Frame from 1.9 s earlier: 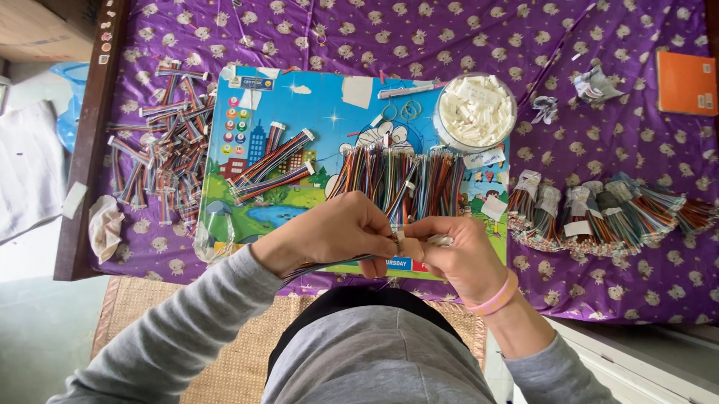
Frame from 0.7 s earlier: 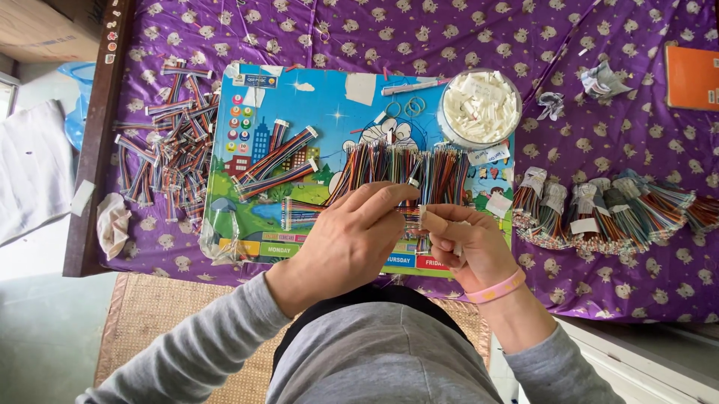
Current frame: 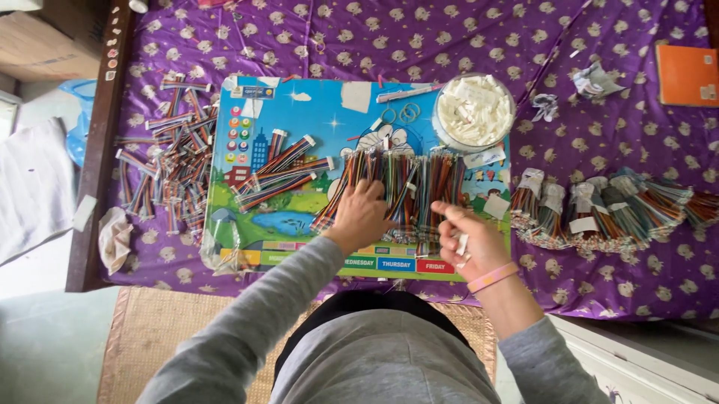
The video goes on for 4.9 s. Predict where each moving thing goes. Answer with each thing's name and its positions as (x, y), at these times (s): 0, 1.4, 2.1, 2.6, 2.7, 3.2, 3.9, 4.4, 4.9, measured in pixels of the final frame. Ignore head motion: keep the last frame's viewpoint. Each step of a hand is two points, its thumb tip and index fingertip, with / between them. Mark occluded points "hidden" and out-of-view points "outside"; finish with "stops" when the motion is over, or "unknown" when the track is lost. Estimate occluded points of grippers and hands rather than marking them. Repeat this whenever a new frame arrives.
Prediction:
multicolored ribbon cable: hidden (378, 218) (383, 252) (377, 255) (376, 256) (373, 254) (363, 260) (364, 266) (345, 263)
handful of white plastic connectors: (462, 246) hidden hidden hidden (441, 255) (440, 245) (439, 233) (432, 257) (451, 235)
left hand: (396, 226)/(382, 215) (387, 166)/(397, 173) (415, 213)/(416, 227) (414, 217)/(413, 231) (413, 219)/(410, 231) (414, 220)/(413, 228) (400, 231)/(403, 238) (399, 241)/(400, 252) (392, 255)/(393, 258)
right hand: (448, 208)/(432, 206) (410, 239)/(399, 242) (424, 193)/(408, 201) (411, 196)/(402, 198) (416, 197)/(403, 198) (407, 201)/(397, 201) (428, 214)/(414, 198) (411, 219)/(404, 218) (419, 235)/(403, 229)

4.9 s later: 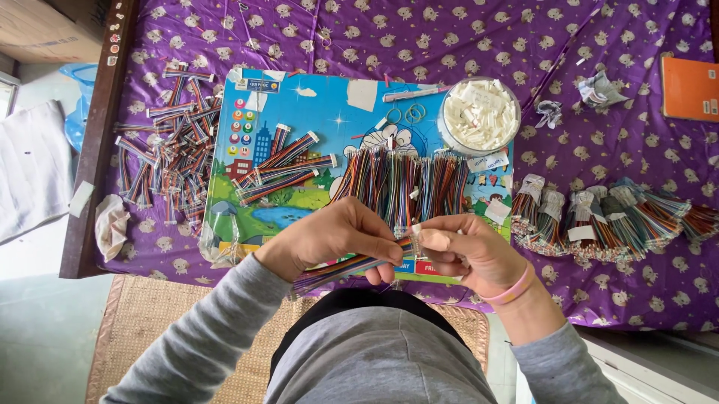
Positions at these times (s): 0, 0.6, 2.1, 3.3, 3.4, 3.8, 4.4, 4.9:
handful of white plastic connectors: (460, 241) (465, 243) (463, 242) (454, 245) (454, 245) (453, 246) (452, 245) (448, 250)
right hand: (427, 239)/(411, 233) (424, 242)/(409, 226) (423, 250)/(413, 235) (420, 256)/(412, 244) (417, 255)/(411, 244) (421, 254)/(414, 246) (412, 251)/(407, 243) (409, 247)/(408, 241)

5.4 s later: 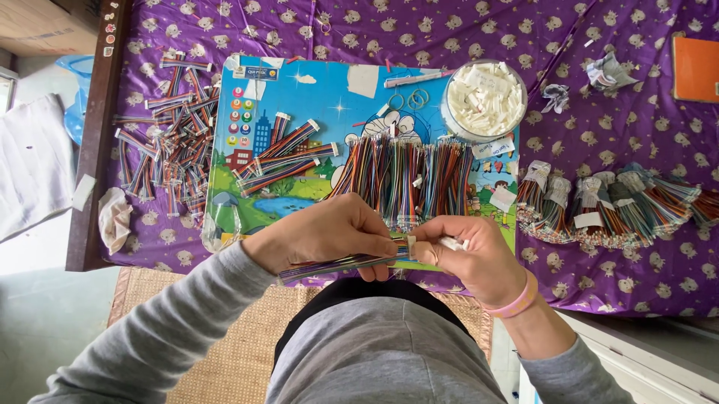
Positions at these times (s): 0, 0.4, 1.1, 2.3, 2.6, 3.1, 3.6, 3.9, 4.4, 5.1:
multicolored ribbon cable: (344, 263) (345, 271) (351, 243) (358, 257) (359, 255) (364, 240) (298, 142) stops
handful of white plastic connectors: (453, 244) (451, 244) (454, 230) (461, 234) (463, 235) (449, 227) hidden hidden hidden (446, 238)
left hand: (392, 251)/(399, 266) (396, 251)/(401, 268) (397, 227)/(387, 244) (400, 227)/(392, 231) (402, 232)/(389, 236) (400, 224)/(389, 231) (316, 142)/(317, 143) (424, 222)/(395, 216) (396, 213)/(390, 224) (424, 203)/(418, 227)
right hand: (413, 246)/(407, 242) (414, 247)/(410, 243) (415, 230)/(414, 224) (423, 234)/(418, 224) (423, 236)/(417, 227) (410, 230)/(407, 223) (453, 193)/(442, 209) (427, 228)/(420, 227) (416, 214)/(406, 223) (407, 243)/(417, 250)

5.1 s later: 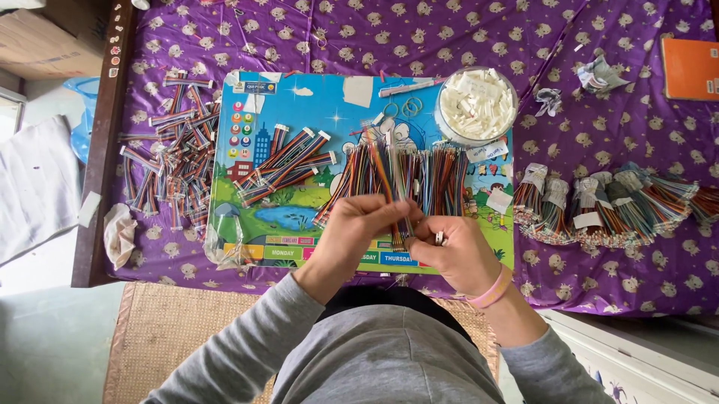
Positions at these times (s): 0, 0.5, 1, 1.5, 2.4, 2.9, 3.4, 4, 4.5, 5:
multicolored ribbon cable: (386, 185) (388, 176) (391, 166) (382, 201) (371, 244) (365, 255) (361, 248) (346, 245) stops
handful of white plastic connectors: (439, 238) (444, 233) (445, 228) (443, 251) (443, 227) (429, 216) (431, 265) (447, 266) (450, 269) (452, 229)
left hand: (415, 204)/(410, 227) (421, 214)/(402, 240) (412, 203)/(401, 226) (369, 136)/(382, 143) (404, 206)/(407, 217) (401, 235)/(402, 245) (403, 231)/(402, 238) (396, 239)/(397, 244) (397, 245)/(398, 250) (394, 245)/(391, 253)
right hand: (401, 245)/(411, 251) (401, 236)/(413, 247) (403, 233)/(412, 238) (408, 263)/(409, 265) (430, 180)/(406, 176) (421, 200)/(402, 195) (409, 226)/(398, 221) (426, 228)/(409, 213) (424, 236)/(408, 220) (420, 238)/(407, 225)

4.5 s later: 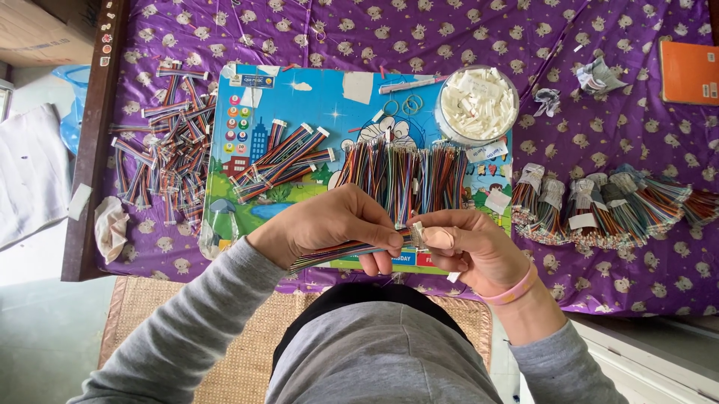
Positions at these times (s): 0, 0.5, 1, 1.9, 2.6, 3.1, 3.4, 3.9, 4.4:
multicolored ribbon cable: (348, 248) (351, 251) (350, 252) (360, 241) (360, 244) (359, 239) (363, 238) (291, 166) (290, 172)
handful of white plastic connectors: (454, 273) (457, 233) (455, 237) (453, 234) (447, 237) (444, 238) (447, 235) (479, 232) hidden
left hand: (403, 249)/(403, 254) (399, 249)/(396, 256) (400, 255)/(400, 257) (395, 245)/(395, 263) (397, 239)/(395, 257) (401, 231)/(388, 249) (387, 219)/(385, 236) (327, 158)/(325, 142) (405, 213)/(388, 218)
right hand: (428, 239)/(412, 222) (424, 240)/(411, 227) (421, 245)/(412, 236) (416, 236)/(412, 229) (414, 235)/(411, 230) (410, 233)/(408, 225) (412, 234)/(410, 228) (488, 184)/(457, 205) (427, 220)/(419, 230)

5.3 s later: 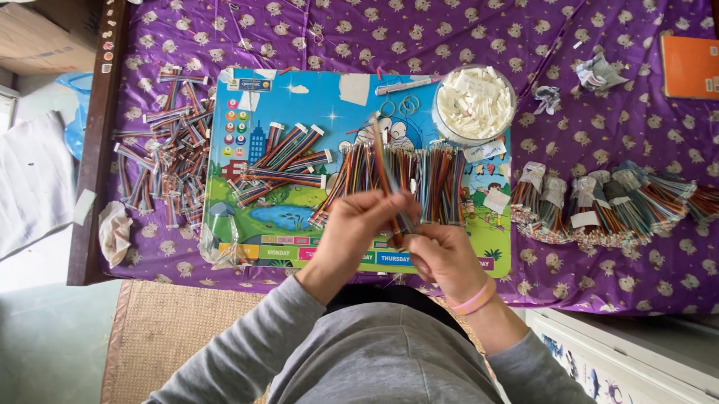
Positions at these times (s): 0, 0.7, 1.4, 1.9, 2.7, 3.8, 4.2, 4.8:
multicolored ribbon cable: (388, 182) (393, 267) (385, 261) (385, 261) (374, 247) (365, 254) (352, 252) (350, 251)
handful of white plastic connectors: hidden hidden hidden hidden (452, 228) (439, 275) (457, 277) (460, 279)
left hand: (404, 193)/(412, 210) (432, 224)/(429, 232) (422, 225)/(423, 236) (426, 216)/(420, 238) (407, 208)/(409, 224) (405, 243)/(405, 250) (405, 255)/(402, 258) (405, 253)/(403, 258)
right hand: (406, 241)/(397, 245) (425, 201)/(414, 199) (429, 202)/(414, 198) (429, 192)/(417, 215) (445, 204)/(421, 181) (415, 231)/(404, 226) (431, 239)/(416, 229) (431, 242)/(416, 231)

